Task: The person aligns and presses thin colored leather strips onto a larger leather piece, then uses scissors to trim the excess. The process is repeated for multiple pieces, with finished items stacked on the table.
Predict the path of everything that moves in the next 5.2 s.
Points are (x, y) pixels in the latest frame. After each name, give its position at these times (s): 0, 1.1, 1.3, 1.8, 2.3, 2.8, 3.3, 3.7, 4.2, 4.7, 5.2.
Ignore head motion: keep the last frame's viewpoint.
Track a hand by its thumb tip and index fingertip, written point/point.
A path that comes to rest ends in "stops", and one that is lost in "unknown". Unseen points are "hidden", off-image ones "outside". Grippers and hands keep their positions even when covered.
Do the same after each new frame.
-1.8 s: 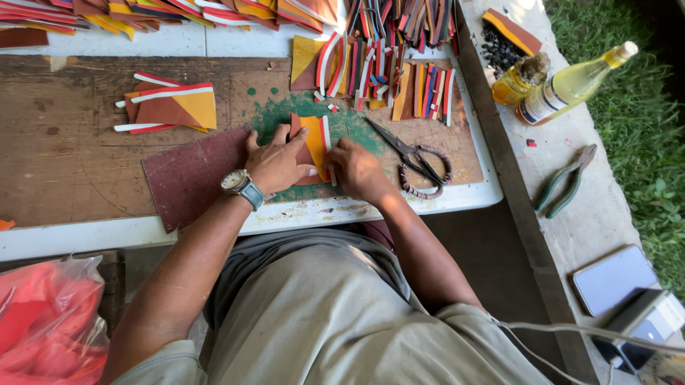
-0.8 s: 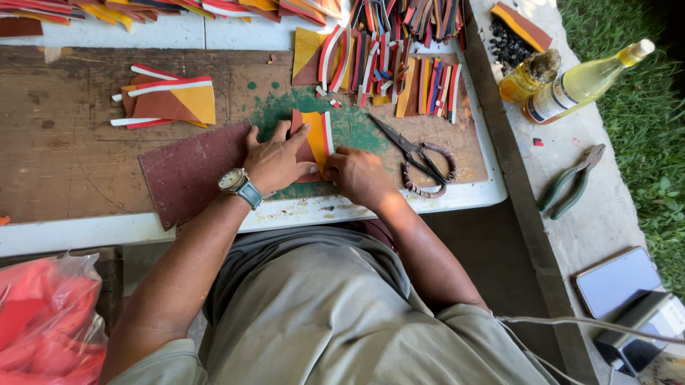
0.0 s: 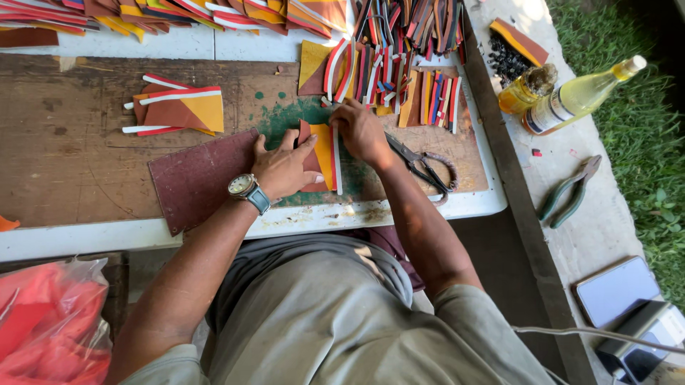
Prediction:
brown leather piece with orange band and red-white trim: (319, 156) (320, 158) (318, 157) (317, 156) (316, 152) (326, 136) (369, 139) (364, 139) (350, 130) (290, 135) (308, 144)
scissors with wrapped handles: (420, 166) (420, 166) (420, 166) (420, 166) (420, 166) (420, 166) (420, 166) (420, 166) (420, 166) (395, 168) (405, 155)
left hand: (321, 181)/(313, 136) (320, 180)/(313, 136) (319, 181)/(311, 138) (320, 181)/(313, 135) (318, 178)/(310, 136) (311, 146)/(300, 127) (339, 123)/(309, 81) (365, 125)/(360, 125) (349, 114)/(347, 115) (326, 115)/(321, 112) (335, 114)/(328, 113)
right hand: (336, 124)/(335, 125) (344, 158)/(328, 135) (343, 152)/(326, 125) (344, 143)/(323, 115) (343, 191)/(325, 163) (360, 191)/(377, 153) (405, 155)/(414, 128) (406, 150)/(408, 128) (367, 174)/(364, 148) (413, 195)/(416, 172) (402, 194)/(400, 171)

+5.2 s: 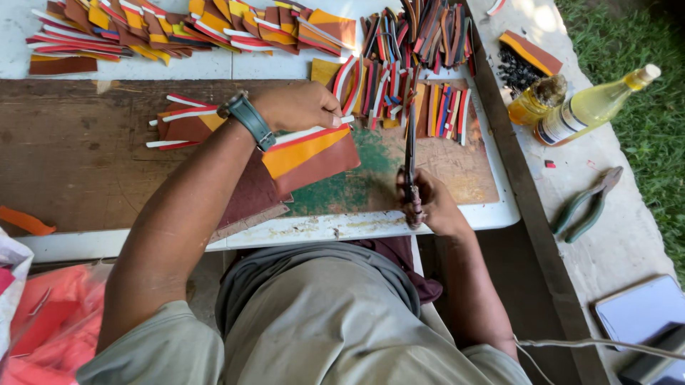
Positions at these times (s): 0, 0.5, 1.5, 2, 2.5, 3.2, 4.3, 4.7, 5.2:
brown leather piece with orange band and red-white trim: (310, 156) (322, 154) (325, 156) (235, 120) (218, 119) (193, 124) stops
scissors with wrapped handles: (410, 166) (375, 180) (374, 179) (434, 178) (449, 166) (467, 190) stops
brown leather piece with yellow triangle: (323, 73) (323, 73) (323, 73) (323, 73) (323, 73) (343, 73) (296, 44) (267, 68) (245, 81)
red and white leather strip: (341, 77) (341, 77) (341, 77) (341, 77) (341, 77) (341, 77) (313, 60) (292, 73) (272, 89)
left hand: (335, 127)/(329, 126) (358, 123)/(349, 124) (361, 123)/(348, 124) (266, 95)/(259, 90) (222, 93)/(231, 80) (348, 76)/(315, 66) (304, 79)/(300, 47) (287, 103)/(278, 70) (268, 113)/(257, 84)
right hand: (404, 206)/(402, 183) (353, 192)/(354, 187) (355, 179)/(356, 188) (420, 171)/(427, 178) (438, 184)/(451, 178) (414, 152)/(415, 120) (370, 122)/(365, 104) (349, 106)/(345, 87) (346, 130)/(320, 112)

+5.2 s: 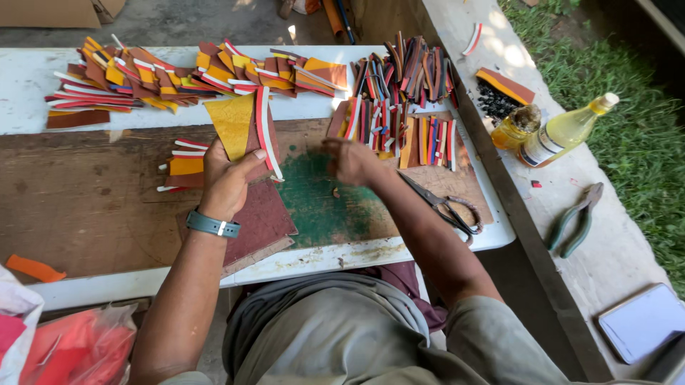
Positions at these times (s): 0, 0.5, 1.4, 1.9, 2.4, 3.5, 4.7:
brown leather piece with yellow triangle: (240, 126) (268, 173) (337, 216) (305, 204) (326, 208) (310, 182) (313, 192)
red and white leather strip: (264, 130) (297, 161) (354, 175) (306, 163) (343, 204) (327, 179) (343, 197)
left hand: (262, 152)/(251, 128) (297, 181)/(286, 159) (329, 208)/(333, 190) (293, 190)/(296, 172) (322, 196)/(322, 177) (302, 191)/(307, 175) (317, 198)/(316, 195)
right hand: (337, 161)/(312, 147) (335, 205)/(328, 206) (348, 181)/(342, 167) (369, 246)/(364, 238) (350, 204)/(343, 198) (428, 271)/(393, 224) (344, 184)/(338, 171)

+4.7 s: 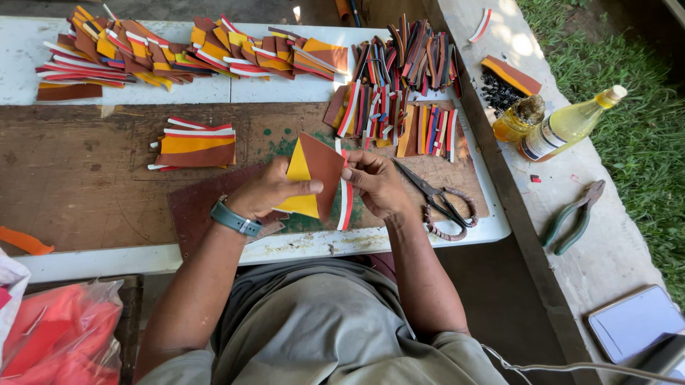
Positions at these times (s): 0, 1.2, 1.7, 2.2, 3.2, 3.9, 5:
brown leather piece with yellow triangle: (310, 176) (309, 157) (304, 156) (306, 154) (312, 158) (312, 157) (315, 150)
red and white leather strip: (346, 187) (360, 165) (353, 158) (346, 154) (342, 171) (342, 170) (341, 157)
left hand: (319, 186)/(317, 183) (313, 185)/(318, 141) (311, 184)/(313, 140) (312, 186)/(316, 135) (313, 189)/(320, 140) (315, 189)/(321, 139) (309, 182)/(316, 151)
right hand: (346, 174)/(341, 160) (366, 172)/(363, 144) (354, 182)/(356, 148) (348, 198)/(349, 147) (343, 200)/(349, 142) (343, 197)/(350, 146) (341, 185)/(353, 143)

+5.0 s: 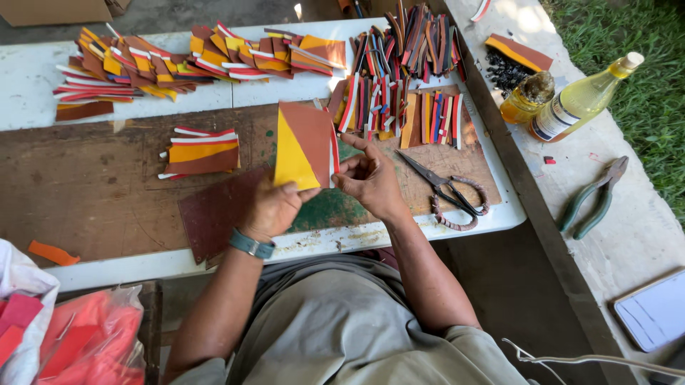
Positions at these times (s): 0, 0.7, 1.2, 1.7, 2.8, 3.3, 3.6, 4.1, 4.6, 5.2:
brown leather piece with yellow triangle: (304, 147) (335, 138) (329, 165) (329, 164) (333, 179) (328, 187) (322, 181) stops
red and white leather strip: (334, 152) (354, 154) (353, 173) (369, 172) (356, 178) (353, 189) (352, 191) (357, 178) (352, 177) (348, 183)
left hand: (299, 179)/(306, 148) (341, 177)/(336, 160) (335, 180)/(341, 162) (340, 178)/(340, 163) (343, 205)/(351, 177) (334, 182)/(329, 167) (337, 178)/(335, 163) (339, 176)/(335, 162) (340, 180)/(336, 168) (337, 184)/(333, 171)
right hand: (336, 180)/(345, 136) (350, 180)/(362, 142) (355, 188)/(356, 173) (365, 180)/(362, 174) (351, 187)/(356, 184) (355, 189)/(354, 175) (354, 181)/(358, 173) (361, 172)/(364, 165) (354, 181)/(355, 168) (352, 181)/(354, 172)

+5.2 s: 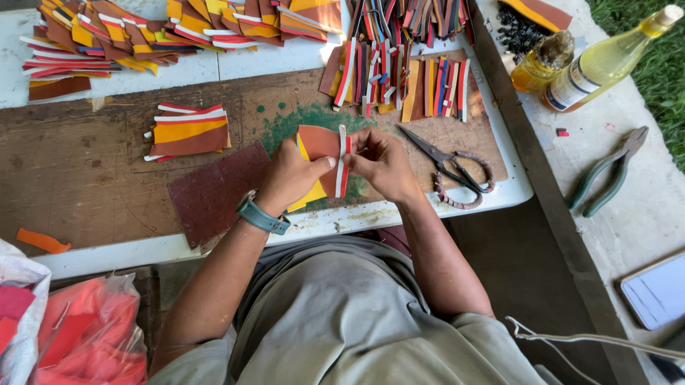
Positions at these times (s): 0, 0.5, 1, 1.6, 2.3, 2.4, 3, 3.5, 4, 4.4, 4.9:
brown leather piece with yellow triangle: (319, 160) (316, 162) (318, 161) (320, 159) (332, 149) (335, 151) (329, 164) (334, 140) (341, 141) (341, 144) (332, 151)
red and white leather strip: (344, 161) (345, 155) (344, 154) (346, 153) (347, 151) (352, 150) (356, 156) (361, 122) (346, 110) (340, 116) (330, 123)
left hand: (331, 163)/(327, 149) (331, 148)/(330, 141) (333, 149)/(331, 142) (335, 142)/(332, 138) (338, 144)/(341, 134) (341, 147)/(346, 137) (343, 154)/(343, 147) (345, 157)/(345, 154) (324, 142)/(323, 126) (297, 156)/(299, 141) (300, 159)/(306, 160)
right hand: (348, 159)/(349, 149) (350, 145)/(352, 141) (348, 145)/(351, 142) (353, 139)/(352, 138) (354, 141)/(352, 141) (358, 143)/(356, 139) (359, 154)/(362, 165) (366, 137)/(365, 147) (381, 137)/(398, 107) (380, 135)/(393, 109) (365, 171)/(364, 134)

